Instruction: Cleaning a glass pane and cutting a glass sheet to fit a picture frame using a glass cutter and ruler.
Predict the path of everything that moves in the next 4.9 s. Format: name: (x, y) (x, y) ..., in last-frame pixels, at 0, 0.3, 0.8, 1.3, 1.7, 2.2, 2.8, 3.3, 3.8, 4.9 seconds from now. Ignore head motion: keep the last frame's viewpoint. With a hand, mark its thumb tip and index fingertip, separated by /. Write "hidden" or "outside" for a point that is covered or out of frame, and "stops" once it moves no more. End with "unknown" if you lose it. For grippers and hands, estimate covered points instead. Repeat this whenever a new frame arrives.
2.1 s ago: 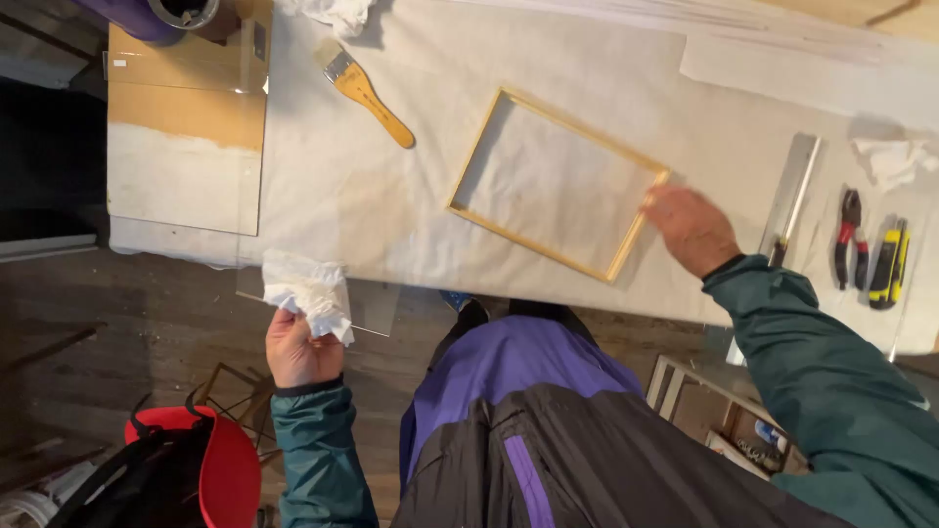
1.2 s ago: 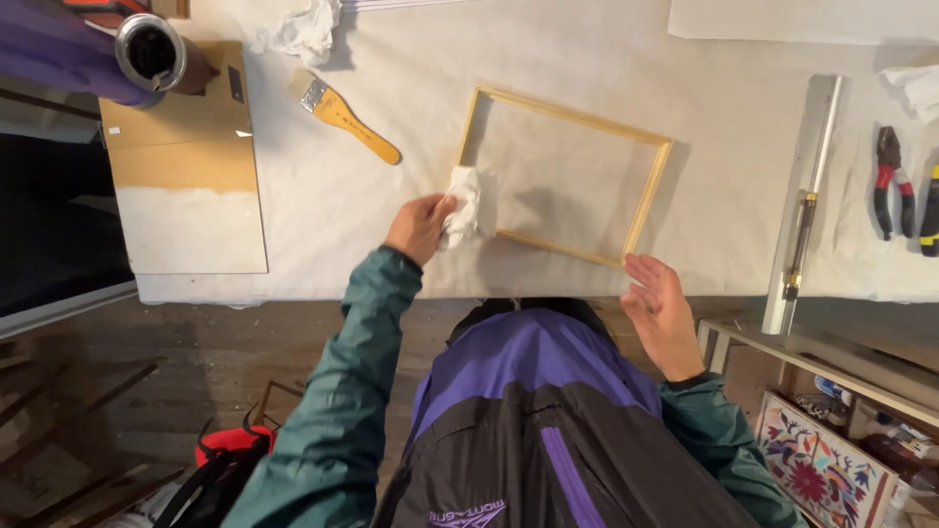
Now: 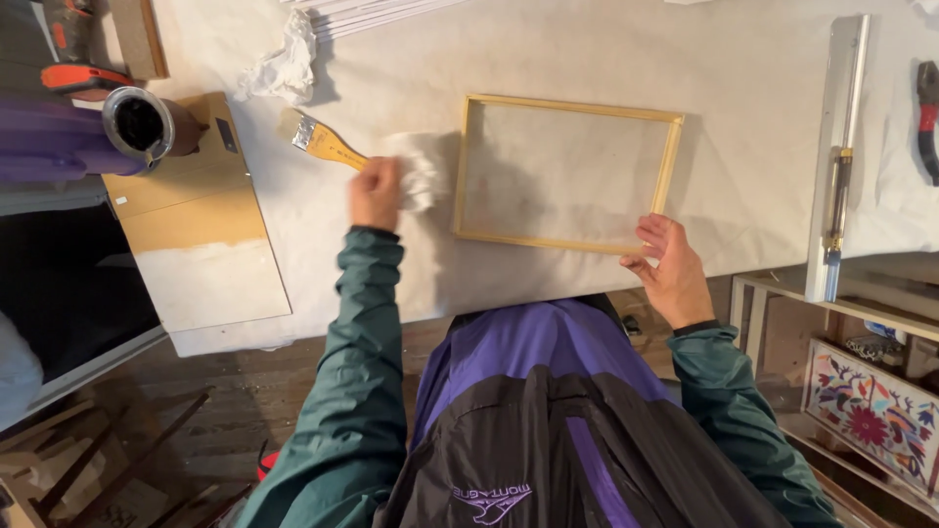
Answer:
light wooden picture frame: (568, 175) (568, 175) (568, 175) (571, 163) (568, 162) (567, 160) (563, 161) (563, 158) (557, 156) (555, 162)
clear glass pane: (568, 175) (568, 175) (568, 175) (569, 164) (566, 164) (566, 161) (561, 162) (564, 159) (558, 156) (555, 162)
crumpled white paper towel: (418, 173) (403, 220) (469, 252) (433, 256) (462, 253) (464, 248) (462, 252) (467, 249) (432, 253) (439, 255)
left hand: (392, 160)/(398, 172) (377, 201)/(381, 178) (454, 231)/(441, 201) (419, 227)/(423, 222) (457, 234)/(456, 203) (462, 232)/(450, 198) (465, 239)/(446, 197) (464, 241)/(437, 191) (428, 234)/(431, 215) (440, 228)/(432, 224)
right hand: (625, 257)/(652, 219) (625, 253)/(653, 215) (617, 259)/(657, 205) (620, 247)/(659, 231) (619, 247)/(656, 228) (616, 247)/(653, 227) (615, 249)/(650, 229) (611, 244)/(650, 237) (614, 246)/(644, 233) (686, 203)/(699, 193)

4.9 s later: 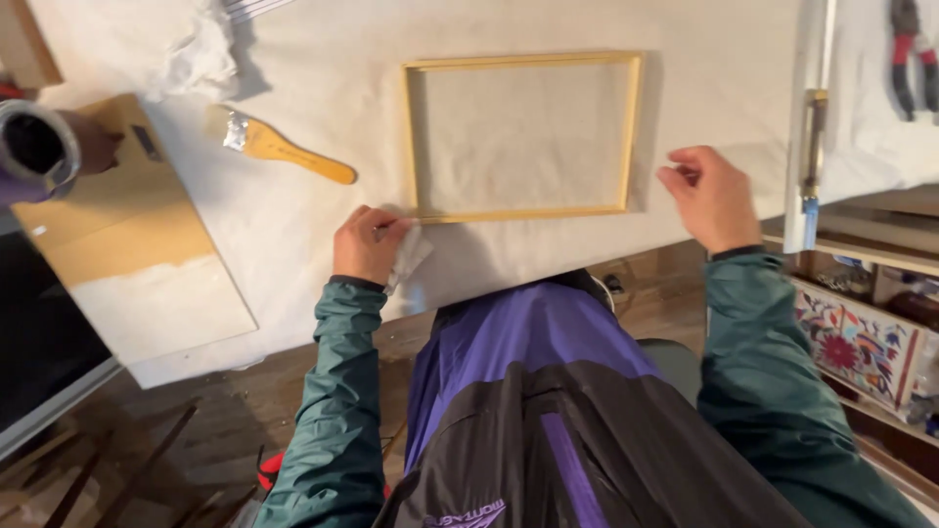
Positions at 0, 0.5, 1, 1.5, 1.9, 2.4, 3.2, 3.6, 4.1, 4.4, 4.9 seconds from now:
light wooden picture frame: (521, 138) (522, 134) (528, 145) (533, 150) (534, 148) (534, 148) (551, 157) (553, 150) (535, 184) (418, 220) (428, 220)
clear glass pane: (521, 138) (522, 134) (528, 145) (533, 150) (534, 148) (534, 148) (551, 157) (553, 149) (536, 182) (426, 178) (242, 247)
crumpled white paper towel: (409, 252) (417, 255) (428, 272) (435, 278) (436, 249) (655, 167) (671, 167) (671, 172) (426, 170) (363, 193) (237, 244)
left hand: (406, 224)/(398, 220) (410, 218)/(408, 192) (421, 240)/(419, 218) (427, 244)/(424, 221) (406, 225)/(401, 217) (464, 211)/(468, 192) (442, 208)/(432, 182) (631, 252)/(664, 199) (409, 186)/(383, 176) (347, 183)/(351, 175) (148, 230)/(197, 209)
right hand: (662, 171)/(675, 158) (644, 164)/(640, 156) (648, 165)/(641, 148) (656, 149)/(646, 146) (602, 195)/(599, 179) (678, 164)/(683, 137) (676, 144)/(682, 126) (714, 130)/(705, 123) (686, 214)/(675, 91) (463, 335)/(458, 173) (497, 278)/(486, 169)

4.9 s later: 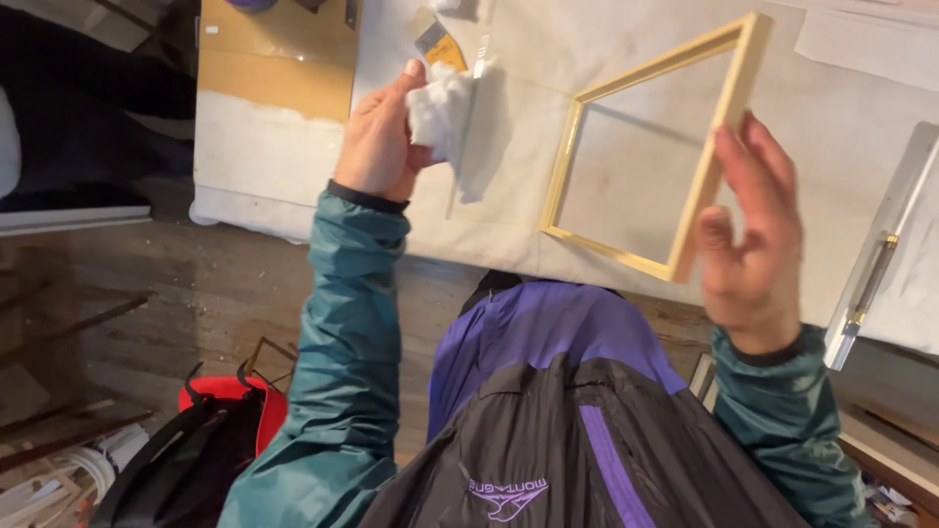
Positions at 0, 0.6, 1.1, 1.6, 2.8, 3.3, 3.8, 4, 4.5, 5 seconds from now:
light wooden picture frame: (650, 154) (656, 189) (646, 154) stops
clear glass pane: (467, 117) (505, 125) (633, 164) (641, 166) (648, 157) (652, 144) stops
crumpled white paper towel: (446, 120) (388, 131) (533, 194) (541, 170) (537, 183) (493, 237) (515, 251) (522, 247) (528, 249) (527, 241)
left hand: (399, 70)/(435, 78) (370, 108)/(377, 103) (520, 167)/(523, 176) (542, 133)/(536, 149) (533, 137)/(519, 159) (493, 202)/(483, 199) (516, 224)/(515, 205) (519, 220)/(516, 202) (527, 218)/(524, 206) (523, 213)/(519, 198)
right hand: (709, 211)/(723, 132) (755, 226)/(774, 204) (741, 245)/(731, 218) (700, 261)/(750, 206) (681, 265)/(744, 194) (681, 262)/(739, 194) (686, 257)/(748, 190) (690, 255)/(750, 194) (698, 255)/(750, 199) (699, 261)/(742, 208)

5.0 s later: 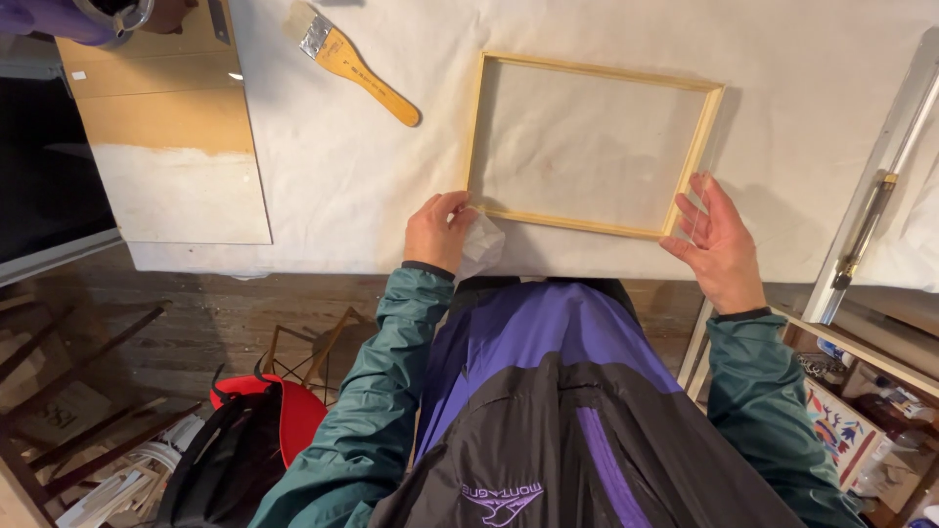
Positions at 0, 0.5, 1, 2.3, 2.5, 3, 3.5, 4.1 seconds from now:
crumpled white paper towel: (481, 242) (480, 244) (480, 234) (450, 245) (454, 237) (463, 231) (464, 240) (661, 199)
left hand: (472, 213)/(465, 197) (470, 210)/(467, 196) (464, 200)/(462, 182) (449, 221)/(453, 179) (450, 212)/(453, 180) (456, 190)/(456, 162) (454, 201)/(451, 174) (530, 195)/(554, 175)
right hand: (664, 240)/(706, 174) (673, 242)/(708, 182) (658, 244)/(692, 192) (658, 225)/(695, 162) (669, 208)/(716, 159) (696, 180)/(696, 158) (684, 186)/(692, 167) (683, 179)/(703, 159)

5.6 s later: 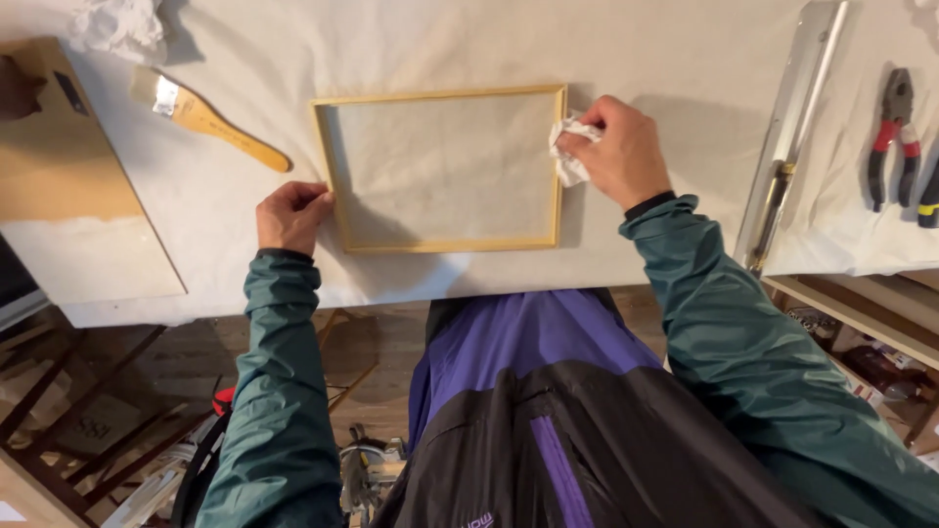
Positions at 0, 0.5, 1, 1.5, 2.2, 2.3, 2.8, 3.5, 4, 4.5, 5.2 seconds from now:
light wooden picture frame: (445, 169) (451, 188) (457, 198) (470, 206) (477, 192) (475, 189) (472, 199) (454, 211) (397, 198) stops
clear glass pane: (445, 169) (453, 186) (461, 193) (475, 200) (484, 185) (482, 182) (480, 190) (464, 203) (443, 236) (418, 227) (393, 214)
crumpled white paper towel: (574, 151) (575, 232) (575, 287) (471, 261) (404, 261) (413, 252) (458, 250) (458, 251) (497, 326) (607, 219) (611, 181)
left hand: (329, 195)/(324, 190) (347, 234)/(343, 213) (355, 257)/(350, 222) (363, 262)/(361, 225) (370, 260)/(366, 221) (367, 256)/(360, 220) (359, 256)/(339, 225) (420, 281)/(428, 244) (384, 263)/(403, 242) (326, 217)/(322, 192) (304, 207)/(271, 170)
right hand: (562, 142)/(583, 132) (570, 238)/(589, 221) (582, 290)/(584, 274) (498, 275)/(493, 263) (409, 285)/(406, 261) (416, 282)/(414, 256) (475, 272)/(479, 245) (471, 275)/(473, 253) (512, 330)/(519, 311) (605, 232)/(633, 192) (612, 183)/(628, 167)

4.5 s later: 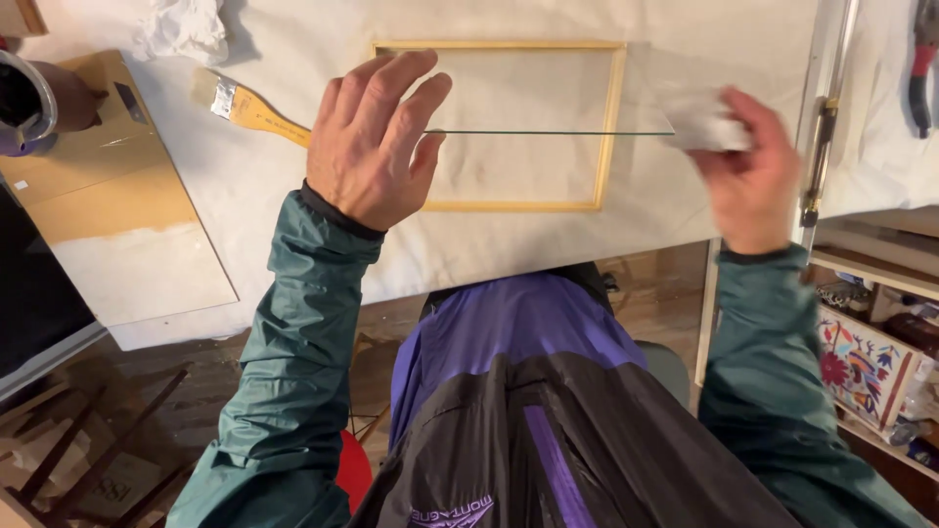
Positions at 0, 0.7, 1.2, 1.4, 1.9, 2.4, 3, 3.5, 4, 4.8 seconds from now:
light wooden picture frame: (496, 126) (496, 126) (496, 126) (496, 126) (496, 126) (496, 108) (519, 118) (531, 116) (530, 123) (518, 123)
clear glass pane: (525, 129) (502, 112) (501, 105) (506, 106) (514, 115) (487, 111) (539, 115) (543, 113) (547, 118) (523, 123)
crumpled white paper towel: (704, 123) (701, 90) (690, 80) (668, 91) (628, 95) (642, 88) (684, 72) (641, 70) (651, 76) (624, 99)
left hand: (426, 131)/(438, 83) (402, 124)/(389, 59) (402, 117)/(386, 51) (402, 115)/(386, 48) (389, 120)/(351, 60) (374, 189)/(371, 177) (386, 153)/(385, 127) (403, 143)/(399, 110) (402, 146)/(399, 115) (400, 161)/(397, 140)
right hand: (702, 139)/(734, 88) (704, 88)/(717, 74) (683, 98)/(690, 66) (677, 117)/(670, 60) (637, 88)/(637, 75) (667, 66)/(662, 66) (709, 72)/(692, 56) (659, 73)/(643, 63) (705, 55)/(711, 54) (646, 100)/(649, 97)

